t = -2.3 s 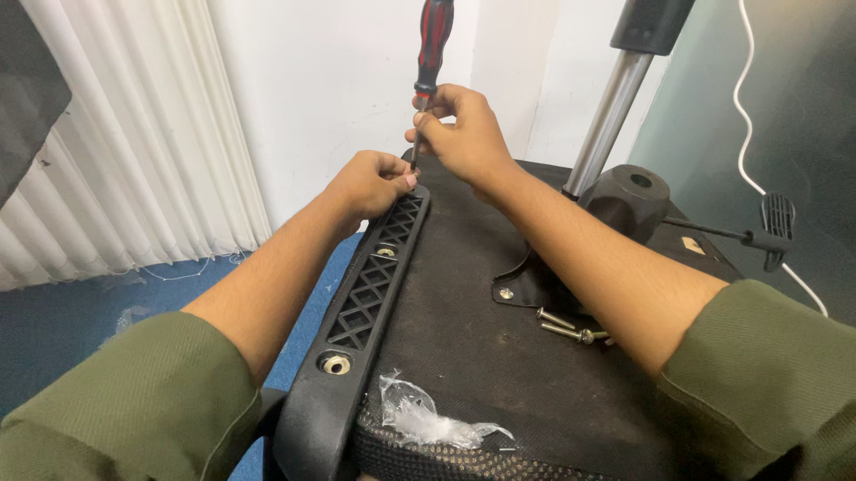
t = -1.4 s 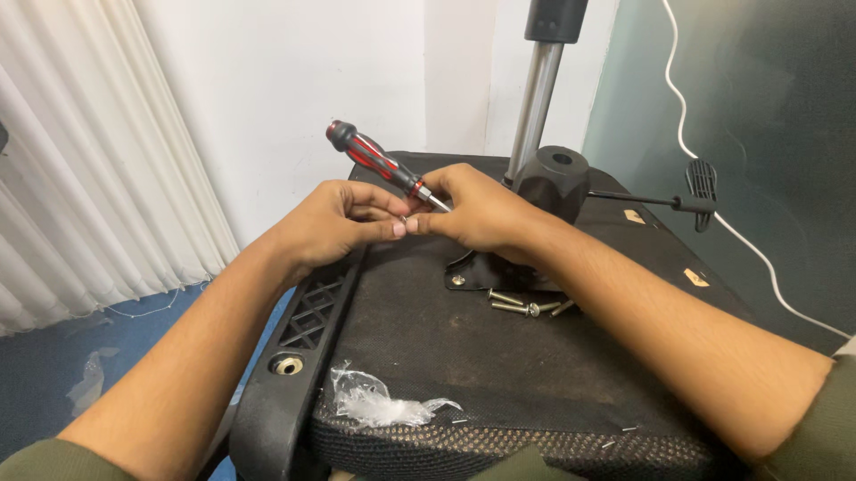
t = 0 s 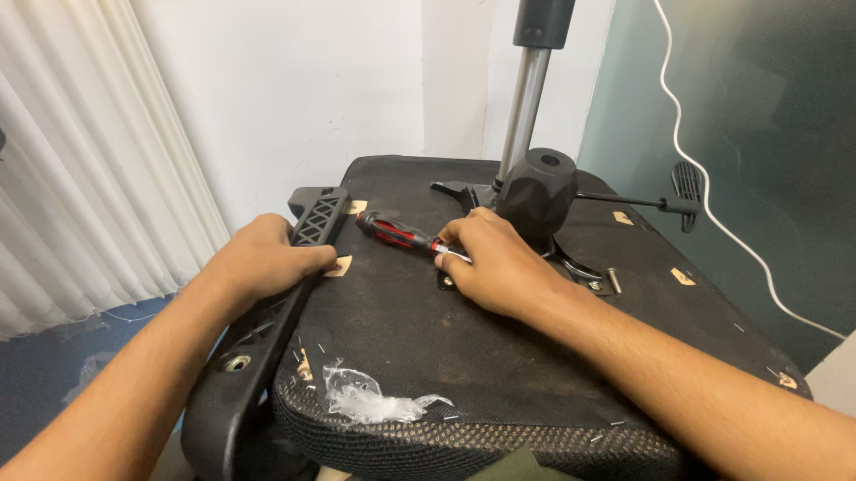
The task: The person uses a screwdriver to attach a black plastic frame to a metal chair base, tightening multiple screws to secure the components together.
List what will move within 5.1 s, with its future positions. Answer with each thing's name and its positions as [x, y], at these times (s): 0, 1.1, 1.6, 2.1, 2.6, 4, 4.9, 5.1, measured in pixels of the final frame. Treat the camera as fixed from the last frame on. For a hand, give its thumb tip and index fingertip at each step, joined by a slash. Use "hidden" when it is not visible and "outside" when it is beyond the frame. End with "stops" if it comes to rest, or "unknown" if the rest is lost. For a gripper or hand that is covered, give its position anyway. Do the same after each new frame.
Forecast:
red and black screwdriver: [417, 240] [414, 242] [423, 242] [413, 241] hidden hidden [495, 237] [495, 237]
black plastic armrest frame: [272, 314] [172, 212] [145, 223] [134, 231] [231, 250] [678, 192] [840, 215] [839, 218]
left hand: [328, 259]/[294, 263] [185, 141]/[159, 119] [101, 153]/[90, 148] [6, 162]/outside [9, 106]/[14, 154] [321, 101]/[388, 232] [602, 116]/[547, 147] [584, 162]/[558, 141]
right hand: [442, 261]/[448, 244] [437, 265]/[438, 237] [440, 271]/[446, 235] [433, 270]/[434, 235] [435, 131]/[400, 198] outside/[851, 163] outside outside

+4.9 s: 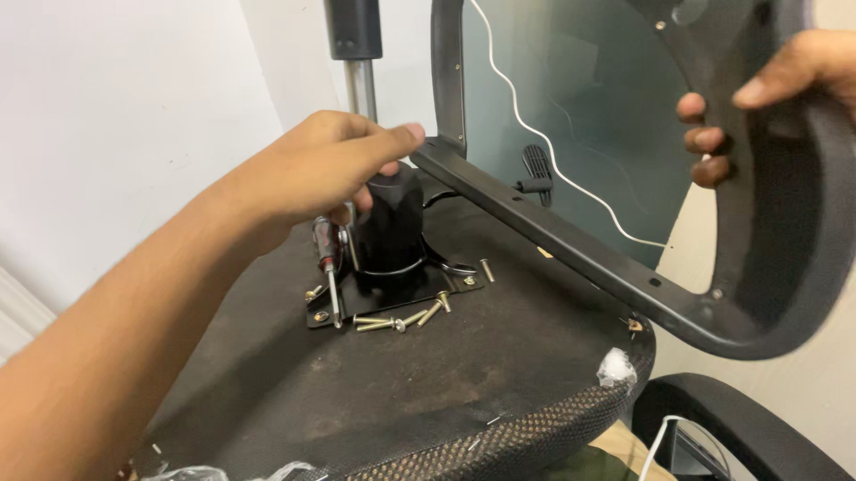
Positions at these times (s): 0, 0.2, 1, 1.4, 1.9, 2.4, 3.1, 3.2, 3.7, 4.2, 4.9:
black plastic armrest frame: [642, 187] [649, 185] [679, 186] [676, 192] [628, 249] [579, 305] [563, 347] [559, 346] [562, 356] [563, 354] [597, 373]
black chair seat with metal base and gas lift: [395, 334] [395, 334] [383, 314] [377, 321] [333, 334] [331, 342] [335, 348] [332, 348] [341, 347] [347, 343] [374, 342]
left hand: [419, 131]/[389, 165] [420, 178]/[398, 157] [368, 210]/[343, 195] [355, 232]/[333, 221] [279, 242]/[266, 227] [268, 243]/[262, 229] [270, 246]/[252, 233] [267, 245]/[253, 230] [270, 245]/[257, 232] [287, 239]/[268, 222] [331, 245]/[320, 207]
right hand: [732, 114]/[697, 95] [691, 123]/[688, 55] [721, 132]/[720, 99] [686, 185]/[722, 117] [621, 291]/[653, 225] [596, 358]/[612, 309] [582, 398]/[594, 357] [579, 396]/[592, 355] [571, 398]/[584, 365] [573, 402]/[583, 357] [564, 288]/[569, 283]

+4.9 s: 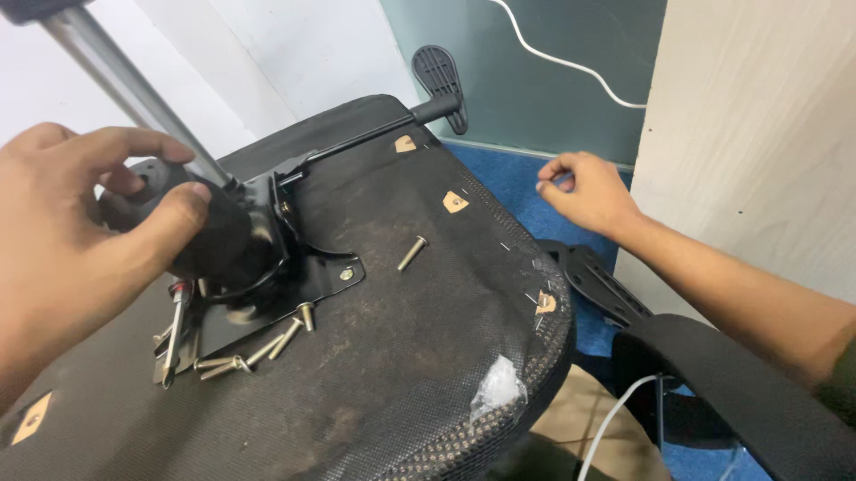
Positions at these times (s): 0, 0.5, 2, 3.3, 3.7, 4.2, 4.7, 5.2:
red and black screwdriver: [181, 294] [181, 294] [189, 242] outside outside outside outside outside
black chair seat with metal base and gas lift: [288, 314] [248, 330] [193, 368] stops
silver screw: [167, 333] [167, 333] [167, 333] [167, 333] [167, 333] [167, 327] [135, 340] [143, 339]
left hand: [190, 207]/[164, 158] [205, 179]/[194, 114] [205, 266]/[193, 289] [82, 238]/[83, 171] [90, 240]/[102, 181] [108, 240]/[112, 189] [34, 208]/[56, 168] outside/[43, 162]
right hand: [541, 188]/[548, 180] [432, 76]/[436, 73] [332, 175]/[325, 172] outside outside outside outside outside

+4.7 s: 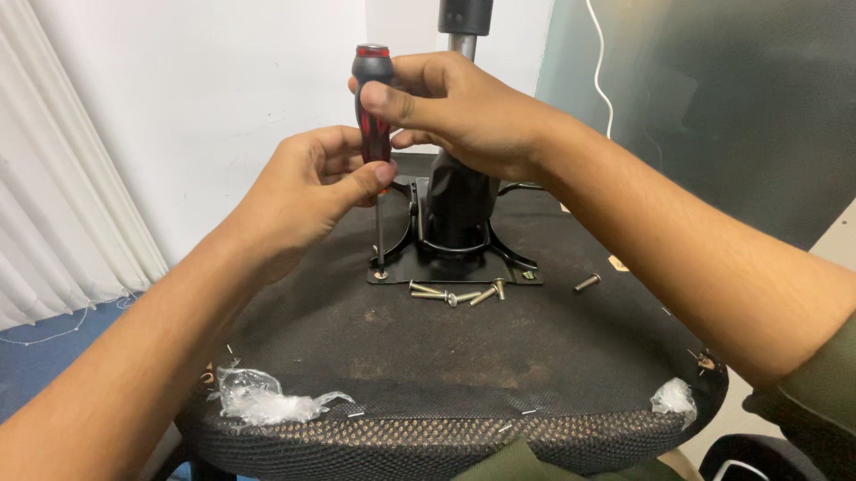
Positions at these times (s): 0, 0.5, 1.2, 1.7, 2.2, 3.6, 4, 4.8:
left hand: [391, 171]/[395, 154] [393, 148]/[388, 147] [402, 179]/[379, 160] [409, 189]/[378, 168] [388, 171]/[408, 170] [400, 172]/[376, 170] [395, 178]/[386, 173] [399, 175]/[376, 166]
right hand: [369, 104]/[358, 93] [369, 103]/[370, 88] [356, 109]/[376, 77] [348, 98]/[379, 76] [390, 79]/[371, 69] [359, 88]/[373, 85] [377, 76]/[356, 77] [351, 97]/[361, 90]

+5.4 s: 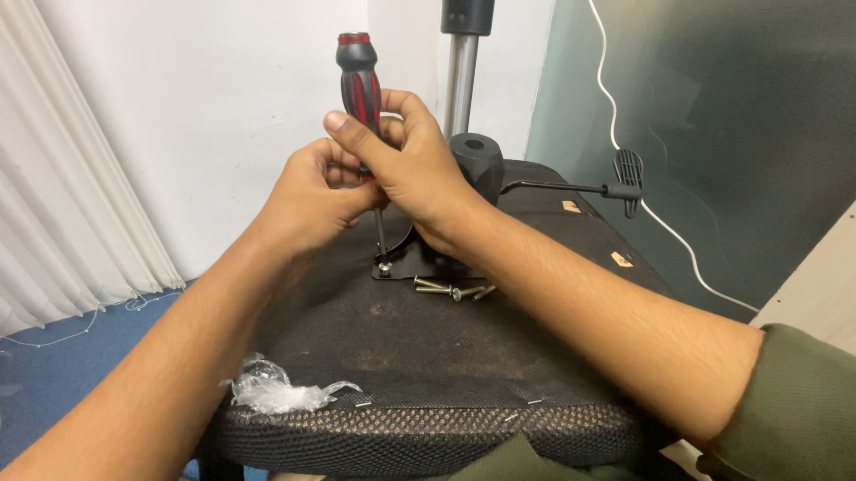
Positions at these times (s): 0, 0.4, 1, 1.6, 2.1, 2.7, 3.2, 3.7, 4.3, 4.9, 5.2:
left hand: [392, 180]/[377, 166] [380, 188]/[383, 170] [385, 200]/[381, 182] [400, 213]/[379, 206] [389, 223]/[387, 210] [394, 231]/[395, 220] [391, 225]/[391, 225] [392, 218]/[403, 214] [390, 226]/[393, 210] [377, 118]/[377, 104] [392, 131]/[351, 111]
right hand: [350, 115]/[356, 112] [376, 109]/[367, 105] [378, 126]/[357, 139] [342, 151]/[356, 131] [349, 147]/[360, 138] [349, 148]/[359, 138] [363, 148]/[384, 127] [354, 171]/[376, 136] [358, 184]/[371, 162] [363, 186]/[360, 176] [353, 205]/[362, 202]

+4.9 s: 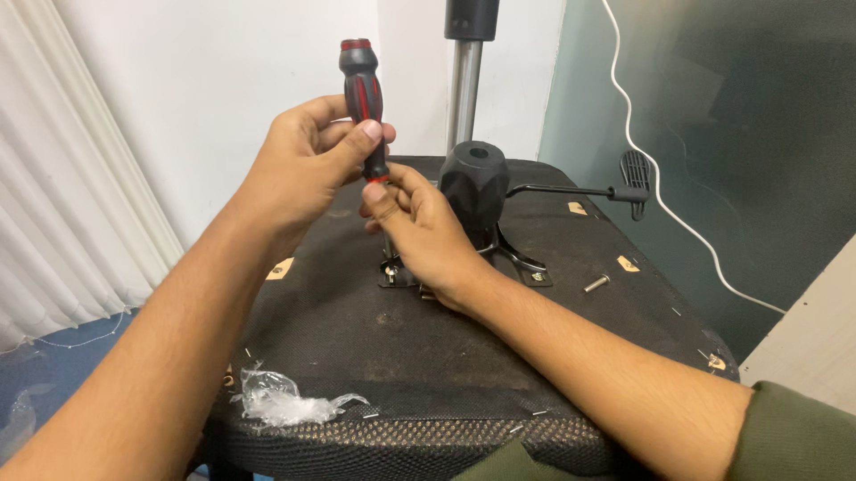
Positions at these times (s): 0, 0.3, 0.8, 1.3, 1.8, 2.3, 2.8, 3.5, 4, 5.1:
left hand: [378, 124]/[379, 109] [394, 136]/[353, 117] [377, 119]/[364, 95] [375, 107]/[383, 71] [360, 92]/[372, 82] [368, 88]/[376, 82] [378, 93]/[359, 78] [392, 126]/[357, 101] [400, 117]/[375, 92] [378, 276]/[385, 252]
right hand: [366, 191]/[363, 181] [357, 210]/[366, 206] [354, 213]/[375, 197] [354, 207]/[380, 204] [364, 204]/[379, 203] [362, 208]/[374, 207] [373, 207]/[375, 205] [360, 218]/[380, 208] [368, 212]/[374, 211] [377, 204]/[379, 201]

